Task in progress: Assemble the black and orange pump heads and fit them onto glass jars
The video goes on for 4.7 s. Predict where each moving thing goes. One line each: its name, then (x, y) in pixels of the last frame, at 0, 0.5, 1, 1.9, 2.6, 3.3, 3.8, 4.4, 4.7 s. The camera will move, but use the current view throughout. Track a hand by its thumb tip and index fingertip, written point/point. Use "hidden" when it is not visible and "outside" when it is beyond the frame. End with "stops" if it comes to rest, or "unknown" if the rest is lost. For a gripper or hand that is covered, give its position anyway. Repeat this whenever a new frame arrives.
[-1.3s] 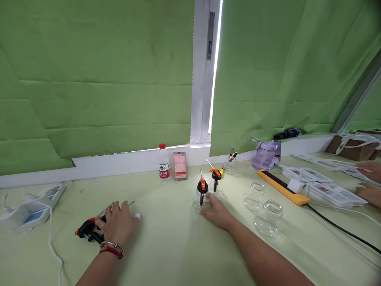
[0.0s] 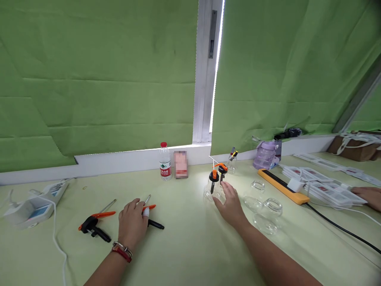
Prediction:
black and orange pump head: (143, 216) (153, 216) (152, 215) (150, 209) (154, 212) (169, 221) (170, 225) (169, 231) (170, 231)
clear glass jar: (268, 217) (268, 217) (255, 220) (195, 207) (194, 214) (193, 221) (192, 224) stops
left hand: (144, 210)/(145, 204) (158, 219)/(157, 204) (153, 224)/(159, 207) (153, 207)/(152, 201) (155, 210)/(153, 206) (175, 220)/(168, 211) (176, 228)/(176, 218) (172, 219)/(176, 222) (175, 221)/(177, 224)
right hand: (216, 196)/(219, 182) (267, 215)/(292, 201) (249, 229)/(259, 214) (195, 220)/(200, 200) (199, 217)/(200, 203) (197, 222)/(197, 207) (198, 226)/(196, 208) (197, 231)/(195, 210) (197, 223)/(194, 211)

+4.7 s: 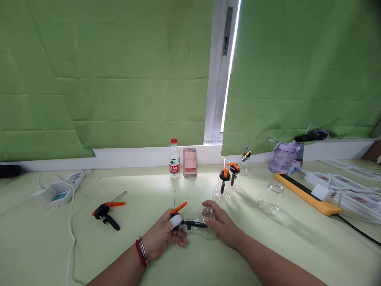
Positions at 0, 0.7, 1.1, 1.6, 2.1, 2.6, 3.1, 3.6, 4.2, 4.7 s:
left hand: (183, 214)/(184, 218) (179, 208)/(182, 216) (178, 208)/(182, 213) (174, 203)/(172, 220) (173, 204)/(171, 220) (173, 205)/(173, 221) (179, 211)/(179, 226) (172, 204)/(171, 220) stops
right hand: (206, 219)/(203, 207) (206, 234)/(202, 206) (205, 241)/(203, 208) (205, 246)/(202, 208) (203, 243)/(200, 215) (204, 245)/(201, 212) (212, 208)/(201, 210) (207, 223)/(198, 211) (209, 228)/(201, 206) (210, 230)/(202, 203)

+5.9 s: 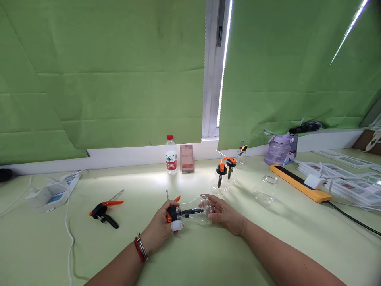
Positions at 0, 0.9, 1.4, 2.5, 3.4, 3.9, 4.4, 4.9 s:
left hand: (185, 224)/(180, 207) (184, 228)/(181, 207) (187, 230)/(183, 210) (187, 233)/(185, 207) (186, 230)/(184, 206) (188, 233)/(186, 205) (186, 228)/(183, 203) (186, 229)/(184, 204)
right hand: (210, 216)/(202, 197) (210, 226)/(202, 197) (210, 213)/(201, 205) (210, 202)/(203, 213) (210, 214)/(200, 199) (210, 212)/(202, 208) (209, 219)/(202, 192) (209, 209)/(200, 197)

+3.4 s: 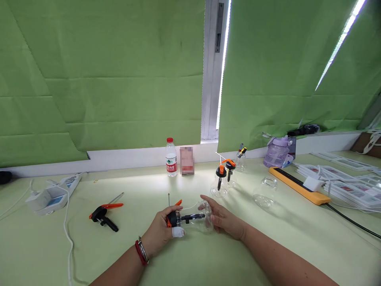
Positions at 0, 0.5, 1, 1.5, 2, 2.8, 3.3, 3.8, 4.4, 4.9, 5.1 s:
right hand: (210, 217)/(200, 202) (209, 215)/(202, 211) (208, 222)/(202, 195) (209, 212)/(200, 200) (209, 218)/(199, 202) (210, 218)/(200, 206) (210, 221)/(202, 194) (208, 210)/(199, 207) (210, 226)/(199, 205) (209, 211)/(199, 204) (208, 219)/(201, 196)

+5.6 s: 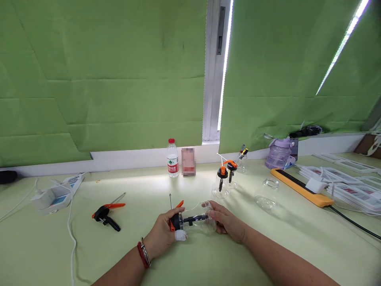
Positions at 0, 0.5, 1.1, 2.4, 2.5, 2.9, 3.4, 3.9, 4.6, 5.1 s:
black and orange pump head: (176, 222) (177, 224) (178, 224) (200, 206) (210, 195) (244, 173) (242, 175) (240, 177) stops
black and orange pump head: (102, 213) (102, 213) (102, 213) (102, 213) (102, 213) (102, 214) (120, 216) (153, 209) (156, 210) (157, 210)
clear glass jar: (201, 218) (202, 219) (203, 220) (215, 206) (222, 200) (241, 189) (239, 191) (237, 193) stops
clear glass jar: (267, 194) (267, 194) (267, 194) (267, 194) (267, 194) (267, 194) (267, 194) (267, 194) (268, 192) (266, 179)
left hand: (188, 237)/(186, 211) (190, 238)/(187, 212) (189, 240)/(187, 213) (163, 205)/(157, 188) (155, 198)/(146, 186) (128, 199)/(116, 195) (133, 205)/(130, 204) (158, 206)/(154, 204) (159, 217)/(160, 200) (162, 216)/(161, 201)
right hand: (208, 211)/(203, 210) (210, 207)/(204, 212) (210, 207)/(203, 210) (213, 215)/(213, 196) (215, 207)/(220, 189) (232, 188)/(241, 183) unknown

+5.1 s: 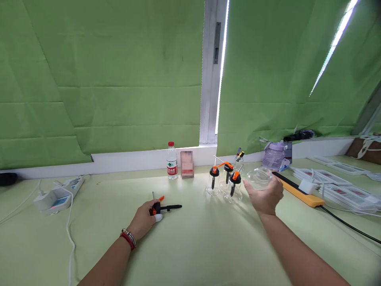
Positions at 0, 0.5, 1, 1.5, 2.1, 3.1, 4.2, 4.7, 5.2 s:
black and orange pump head: (157, 208) (161, 207) (166, 209) (174, 215) (173, 214) (175, 223) (172, 219) (170, 218) (170, 216)
clear glass jar: (258, 179) (209, 205) (204, 211) (197, 218) (197, 221) (196, 228) (197, 221) (194, 219) (192, 216)
left hand: (161, 215)/(160, 201) (168, 215)/(165, 201) (173, 219)/(172, 204) (182, 229)/(181, 211) (183, 227)/(179, 212) (178, 210)/(183, 223) (175, 208)/(178, 218) (172, 208)/(177, 216) (170, 205)/(175, 212)
right hand: (246, 181)/(268, 174) (219, 213)/(209, 196) (214, 222)/(202, 202) (205, 233)/(195, 208) (202, 239)/(197, 211) (201, 236)/(199, 215) (203, 213)/(196, 207) (204, 218)/(197, 205) (205, 222)/(199, 197)

